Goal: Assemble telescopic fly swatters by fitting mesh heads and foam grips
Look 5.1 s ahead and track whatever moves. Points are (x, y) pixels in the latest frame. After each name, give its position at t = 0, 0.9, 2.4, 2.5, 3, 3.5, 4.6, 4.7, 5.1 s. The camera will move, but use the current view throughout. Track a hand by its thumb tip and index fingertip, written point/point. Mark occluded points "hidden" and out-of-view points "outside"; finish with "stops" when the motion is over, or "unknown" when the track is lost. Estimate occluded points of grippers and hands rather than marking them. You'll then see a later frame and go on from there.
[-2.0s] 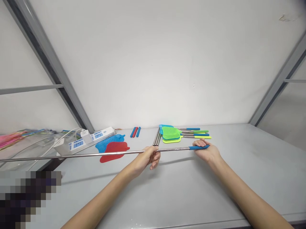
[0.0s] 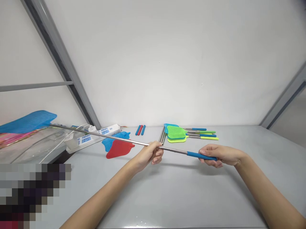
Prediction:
blue telescopic fly swatter: (105, 136) (104, 145) (98, 152) (97, 151) (97, 153) (97, 156) (101, 146) (103, 145) (105, 142)
left hand: (162, 144)/(155, 154) (167, 150)/(160, 162) (167, 151)/(158, 163) (167, 151)/(158, 163) (168, 151)/(160, 165) (168, 148)/(162, 163) (170, 148)/(160, 165) (168, 146)/(160, 164) (149, 135)/(153, 149)
right hand: (200, 152)/(204, 162) (193, 157)/(188, 163) (189, 158)/(186, 160) (189, 159)/(185, 160) (190, 157)/(188, 163) (193, 152)/(193, 161) (191, 153)/(194, 168) (191, 152)/(194, 167) (196, 147)/(199, 162)

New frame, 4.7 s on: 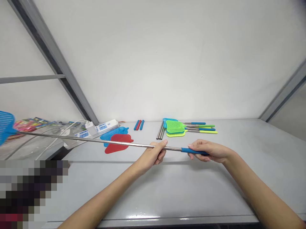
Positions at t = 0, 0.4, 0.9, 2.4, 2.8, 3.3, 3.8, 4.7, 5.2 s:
blue telescopic fly swatter: (98, 141) (101, 137) (123, 137) (104, 140) (103, 142) (108, 145) (111, 146) (130, 141) (139, 145)
left hand: (166, 141)/(158, 159) (146, 130)/(150, 144) (105, 127)/(101, 131) (104, 129)/(102, 137) (108, 130)/(108, 139) (113, 132)/(113, 142) (116, 134)/(116, 143) (102, 129)/(98, 139) (114, 135)/(111, 145)
right hand: (189, 146)/(192, 160) (194, 141)/(197, 156) (200, 138)/(200, 150) (199, 144)/(205, 157) (198, 145)/(200, 157) (198, 145)/(200, 157) (198, 145)/(200, 156) (211, 143)/(219, 148) (211, 142)/(209, 148)

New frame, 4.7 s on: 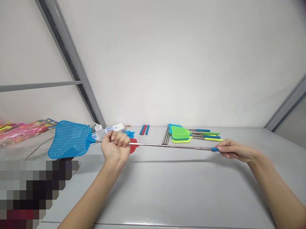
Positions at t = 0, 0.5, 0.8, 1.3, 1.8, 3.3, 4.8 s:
blue telescopic fly swatter: (140, 144) (147, 149) (148, 150) (148, 151) (148, 151) (150, 153) (176, 150)
left hand: (115, 132)/(111, 141) (125, 139)/(121, 148) (126, 140)/(123, 149) (127, 140)/(124, 149) (127, 141)/(125, 149) (133, 143)/(131, 152) (162, 146)/(166, 149)
right hand: (218, 150)/(226, 156) (217, 149)/(216, 156) (216, 150)/(215, 157) (215, 149)/(216, 158) (213, 149)/(215, 159) (208, 152)/(210, 162) (193, 152)/(186, 149)

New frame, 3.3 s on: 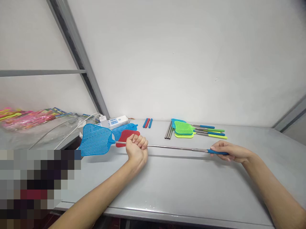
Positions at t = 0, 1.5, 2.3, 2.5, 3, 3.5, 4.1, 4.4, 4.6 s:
blue telescopic fly swatter: (153, 146) (179, 144) (180, 152) (168, 153) (192, 153) (191, 160) (187, 155) (194, 152) (202, 152)
left hand: (136, 134)/(134, 144) (165, 140)/(169, 143) (173, 146)/(180, 157) (176, 148)/(178, 161) (169, 145)/(169, 157) (176, 155)/(179, 173) (175, 150)/(179, 165) (170, 145)/(170, 159) (157, 142)/(164, 150)
right hand: (211, 148)/(212, 157) (196, 146)/(189, 143) (185, 151)/(176, 149) (180, 150)/(177, 156) (185, 151)/(192, 154) (183, 160)/(188, 161) (182, 156)/(186, 158) (184, 152)/(188, 155) (186, 149)/(189, 152)

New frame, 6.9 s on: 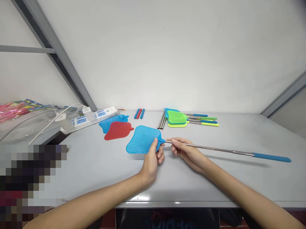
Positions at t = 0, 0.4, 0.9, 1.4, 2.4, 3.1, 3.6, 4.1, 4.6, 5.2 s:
blue telescopic fly swatter: (207, 148) (194, 137) (188, 141) (186, 142) (187, 143) (189, 144) (192, 144) (191, 138) (186, 138) (183, 138)
left hand: (157, 138)/(164, 146) (148, 134)/(157, 141) (150, 137)/(159, 141) (152, 140)/(162, 141) (159, 141)/(172, 144) (161, 142)/(175, 146) (162, 141)/(175, 145) (151, 137)/(161, 140) (153, 138)/(165, 144) (154, 136)/(165, 145)
right hand: (175, 141)/(168, 141) (189, 130)/(182, 134) (185, 136)/(187, 151) (184, 139)/(193, 152) (182, 139)/(190, 153) (181, 139)/(187, 155) (180, 138)/(186, 156) (188, 132)/(194, 145) (189, 132)/(195, 144) (188, 132)/(192, 144)

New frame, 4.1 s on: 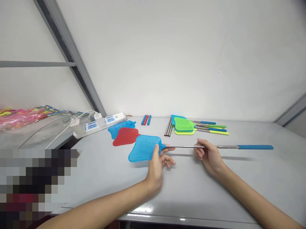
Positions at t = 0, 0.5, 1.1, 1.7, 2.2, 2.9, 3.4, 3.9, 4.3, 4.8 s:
blue telescopic fly swatter: (201, 146) (196, 147) (192, 145) (181, 136) (182, 136) (185, 135) (186, 135) (185, 135) stops
left hand: (160, 144)/(170, 147) (162, 145)/(173, 152) (162, 143)/(173, 152) (163, 135)/(168, 147) stops
right hand: (197, 139)/(205, 154) (198, 140)/(206, 153) (197, 140)/(202, 153) (190, 132)/(196, 142) (190, 132)/(197, 142) (189, 132)/(195, 142) (187, 131)/(192, 142) (183, 132)/(187, 143) (181, 131)/(185, 144) (179, 133)/(183, 144)

